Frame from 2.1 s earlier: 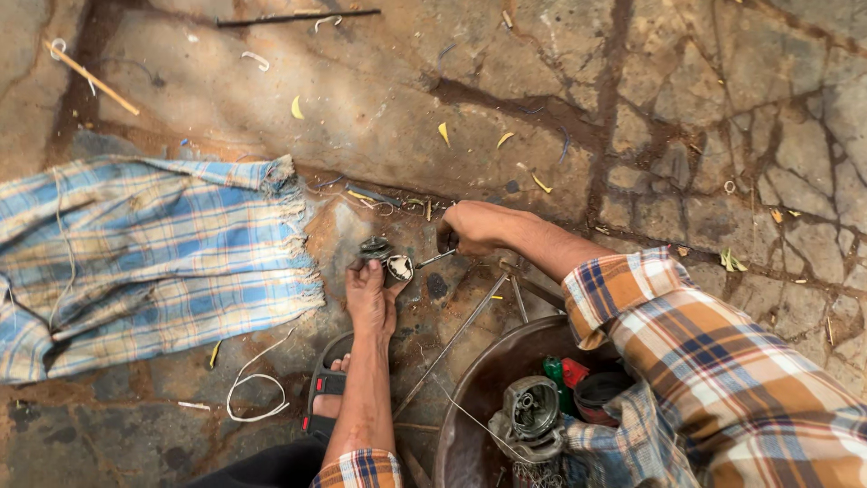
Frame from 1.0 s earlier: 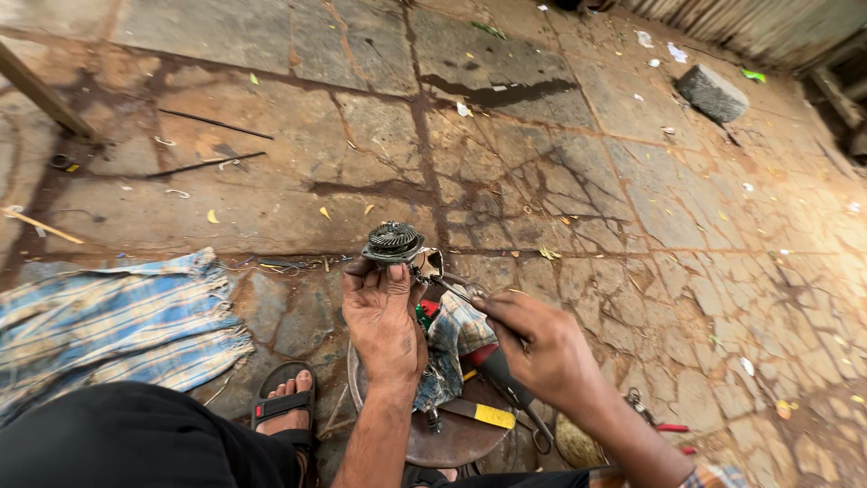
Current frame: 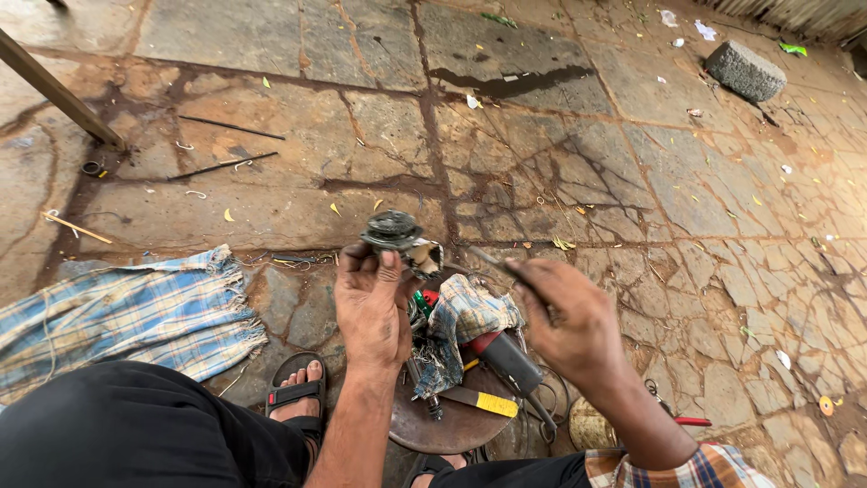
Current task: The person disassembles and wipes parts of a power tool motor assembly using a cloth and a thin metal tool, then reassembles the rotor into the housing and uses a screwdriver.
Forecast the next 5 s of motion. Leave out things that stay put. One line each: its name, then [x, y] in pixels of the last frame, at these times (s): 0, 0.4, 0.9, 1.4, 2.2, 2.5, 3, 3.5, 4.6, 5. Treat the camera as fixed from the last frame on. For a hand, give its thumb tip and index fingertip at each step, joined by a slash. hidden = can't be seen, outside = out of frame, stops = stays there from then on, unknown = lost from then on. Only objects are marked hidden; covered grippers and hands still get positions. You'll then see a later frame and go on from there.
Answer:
metal bevel gear assembly: [392, 230] [435, 251] [458, 253] [469, 259] [466, 261] [474, 265] [494, 286] [554, 335] [466, 284] [421, 235]
small greasy paper cup: [424, 258] [456, 283] [484, 287] [494, 295] [493, 301] [501, 311] [520, 341] [559, 383] [500, 321] [456, 261]
long thin green screwdriver: [512, 272] [574, 257] [642, 237] [629, 269] [611, 268] [611, 258] [587, 236] [593, 245] [626, 219] [570, 240]
left hand: [392, 258]/[381, 243] [423, 273]/[409, 251] [440, 273]/[439, 254] [451, 275]/[455, 258] [444, 272]/[459, 255] [447, 276]/[474, 260] [463, 292]/[503, 279] [514, 324]/[550, 312] [466, 286]/[478, 273] [406, 250]/[416, 248]
right hand: [524, 292]/[511, 270] [576, 265]/[565, 251] [667, 231]/[659, 230] [617, 264]/[632, 258] [592, 259]/[610, 263] [604, 253]/[620, 248] [607, 228]/[602, 220] [606, 230]/[596, 228] [661, 197]/[647, 203] [595, 219]/[589, 226]

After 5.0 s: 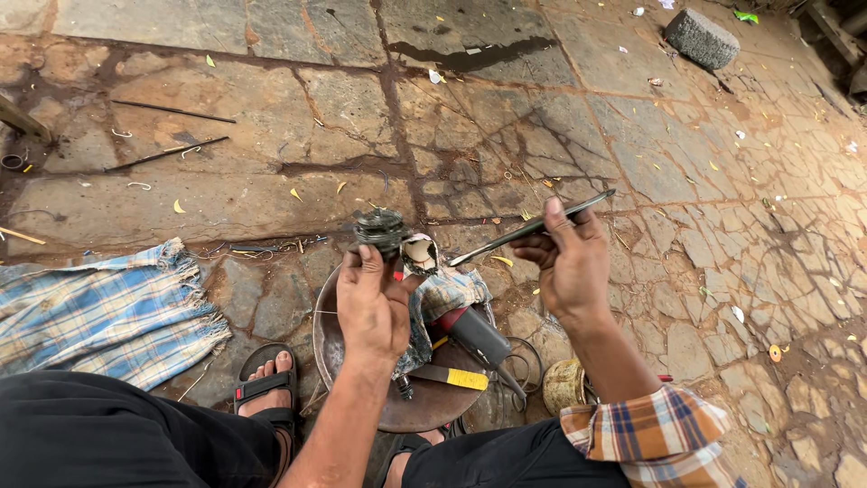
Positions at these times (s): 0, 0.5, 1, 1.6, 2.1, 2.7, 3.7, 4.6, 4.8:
metal bevel gear assembly: [381, 229] [411, 241] [411, 241] [416, 241] [409, 236] [400, 230] [424, 243] stops
small greasy paper cup: [419, 253] [442, 267] [438, 268] [439, 266] [436, 264] [430, 260] [464, 291] [456, 279] [451, 278]
long thin green screwdriver: [532, 228] [533, 229] [547, 239] [575, 259] [571, 241] [578, 272] [570, 233] [574, 254] [569, 251]
left hand: [365, 244]/[377, 242] [398, 257]/[396, 249] [399, 259]/[398, 250] [404, 258]/[396, 244] [391, 254]/[398, 241] [383, 251]/[387, 240] [392, 258]/[431, 247] [414, 265]/[404, 248] [419, 264]/[401, 234]
right hand: [556, 205]/[551, 212] [536, 220]/[537, 222] [538, 235]/[551, 230] [559, 251]/[570, 247] [580, 234]/[586, 228] [575, 271]/[575, 261] [584, 232]/[582, 220] [574, 255]/[582, 242] [573, 254]/[582, 240]

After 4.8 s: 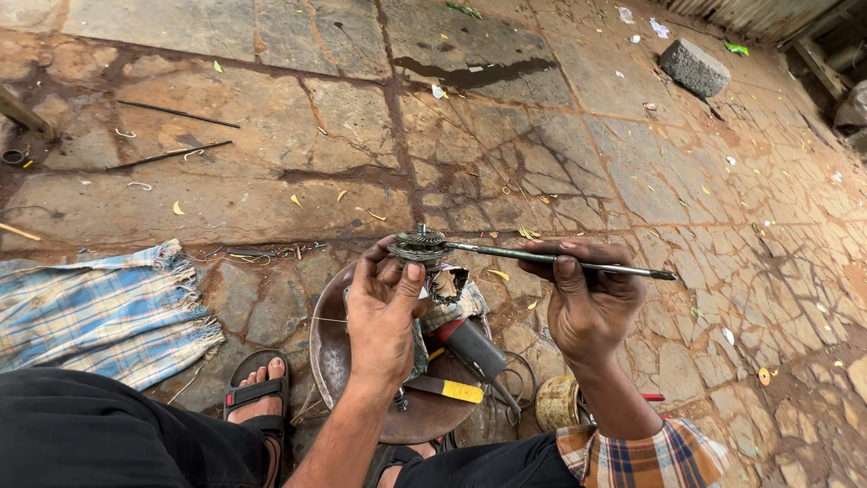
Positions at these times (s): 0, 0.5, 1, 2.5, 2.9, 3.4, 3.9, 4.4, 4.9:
metal bevel gear assembly: [421, 245] [422, 246] [418, 244] [415, 245] [422, 249] [423, 252] [431, 258] [437, 260] [415, 250]
small greasy paper cup: [446, 283] [445, 283] [440, 283] [442, 285] [443, 285] [441, 283] [410, 285] [417, 285] [439, 282]
long thin green screwdriver: [561, 260] [552, 249] [551, 265] [553, 248] [562, 245] [599, 247] [561, 310] [531, 327] [579, 254]
left hand: [415, 268]/[398, 239] [421, 272]/[399, 234] [416, 267]/[394, 236] [411, 266]/[390, 232] [420, 277]/[396, 236] [426, 277]/[398, 235] [447, 275]/[418, 240] [453, 280]/[426, 242] [411, 272]/[386, 228]
right hand: [564, 263]/[574, 250] [570, 248]/[581, 236] [558, 271]/[566, 261] [566, 237]/[560, 234] [573, 237]/[568, 231] [616, 240]/[609, 234] [559, 306]/[564, 294] [522, 331]/[533, 321] [620, 242]/[612, 239]

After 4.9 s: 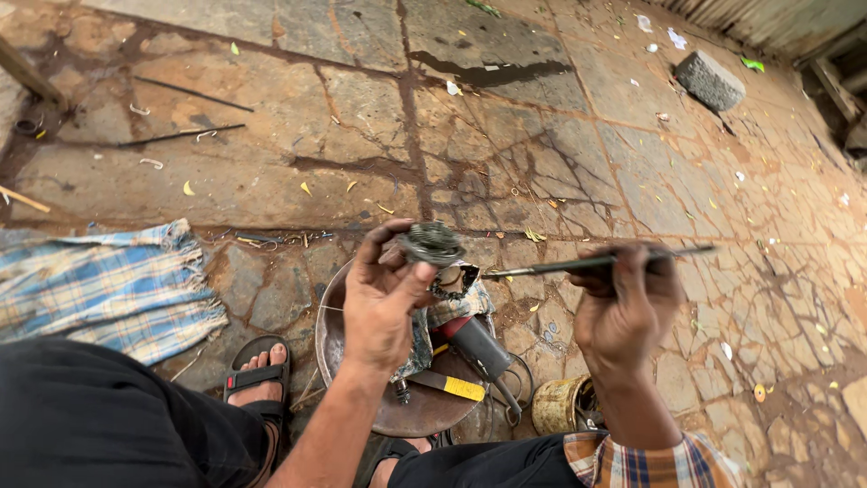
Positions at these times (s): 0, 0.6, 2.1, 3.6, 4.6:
metal bevel gear assembly: [432, 245] [434, 247] [422, 249] [429, 266] [434, 266]
small greasy paper cup: [454, 279] [456, 284] [453, 282] [458, 321] [463, 310]
long thin green screwdriver: [596, 262] [574, 257] [610, 270] [574, 260] [574, 267]
left hand: [427, 267]/[404, 222] [426, 272]/[406, 223] [409, 274]/[401, 220] [396, 286]/[427, 239] [409, 287]/[424, 235]
right hand: [639, 252]/[631, 249] [593, 248]/[589, 245] [644, 271]/[639, 264] [600, 255]/[596, 251] [604, 258]/[599, 256]

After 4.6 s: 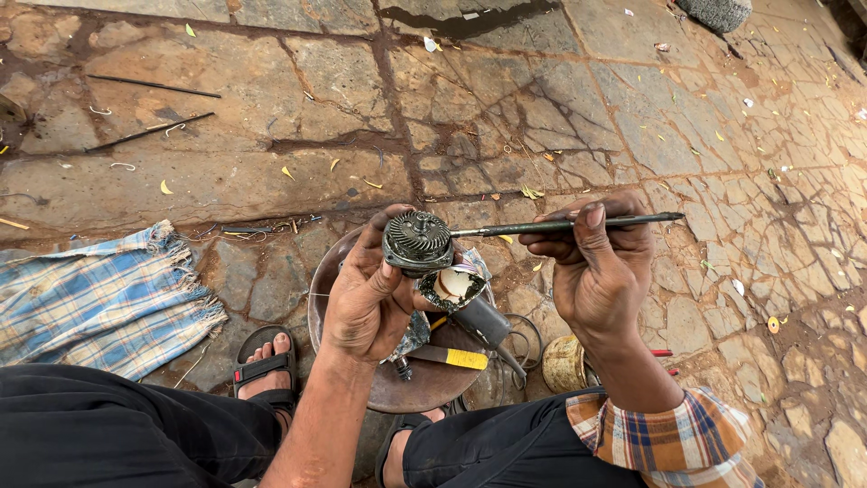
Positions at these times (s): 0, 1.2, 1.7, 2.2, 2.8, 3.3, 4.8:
metal bevel gear assembly: [417, 241] [421, 236] [420, 238] [422, 237] [421, 233] [418, 227] [358, 206]
small greasy paper cup: [452, 283] [453, 277] [451, 278] [451, 277] [445, 266] hidden [400, 225]
long thin green screwdriver: [566, 225] [559, 226] [560, 220] [555, 224] [550, 224] [546, 228] [547, 242]
left hand: [392, 267]/[404, 210] [407, 263]/[400, 205] [402, 264]/[398, 206] [407, 264]/[401, 208] [417, 264]/[396, 205] [430, 256]/[396, 206] [369, 228]/[336, 197]
right hand: [598, 212]/[592, 210] [592, 207]/[583, 209] [594, 204]/[590, 200] [586, 206]/[577, 211] [578, 205]/[572, 212] [570, 212]/[565, 221] [572, 235]/[574, 237]

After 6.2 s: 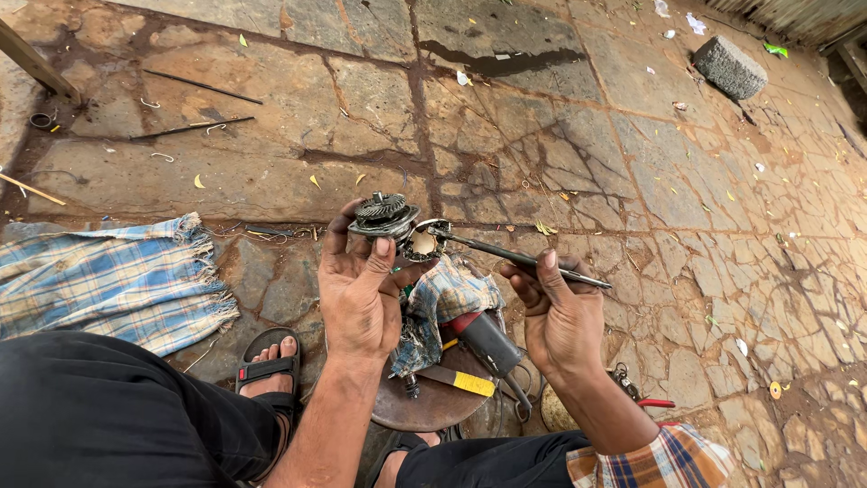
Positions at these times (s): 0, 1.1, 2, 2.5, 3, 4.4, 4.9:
metal bevel gear assembly: [383, 216] [364, 211] [370, 211] [439, 256] [451, 267] [409, 226] [405, 224]
small greasy paper cup: [424, 241] [409, 231] [418, 232] [469, 287] [479, 304] [449, 253] [445, 248]
long thin green screwdriver: [522, 259] [529, 274] [557, 263] [617, 261] [618, 259] [591, 275] [615, 285]
left hand: [388, 241]/[364, 200] [365, 234]/[347, 201] [367, 230]/[366, 206] [436, 293]/[420, 223] [437, 304]/[435, 229] [409, 258]/[384, 204] [411, 254]/[378, 201]
right hand: [552, 258]/[546, 267] [546, 282]/[562, 282] [580, 273]/[588, 269] [662, 256]/[655, 256] [662, 251]/[654, 254] [619, 282]/[635, 278] [638, 287]/[653, 286]

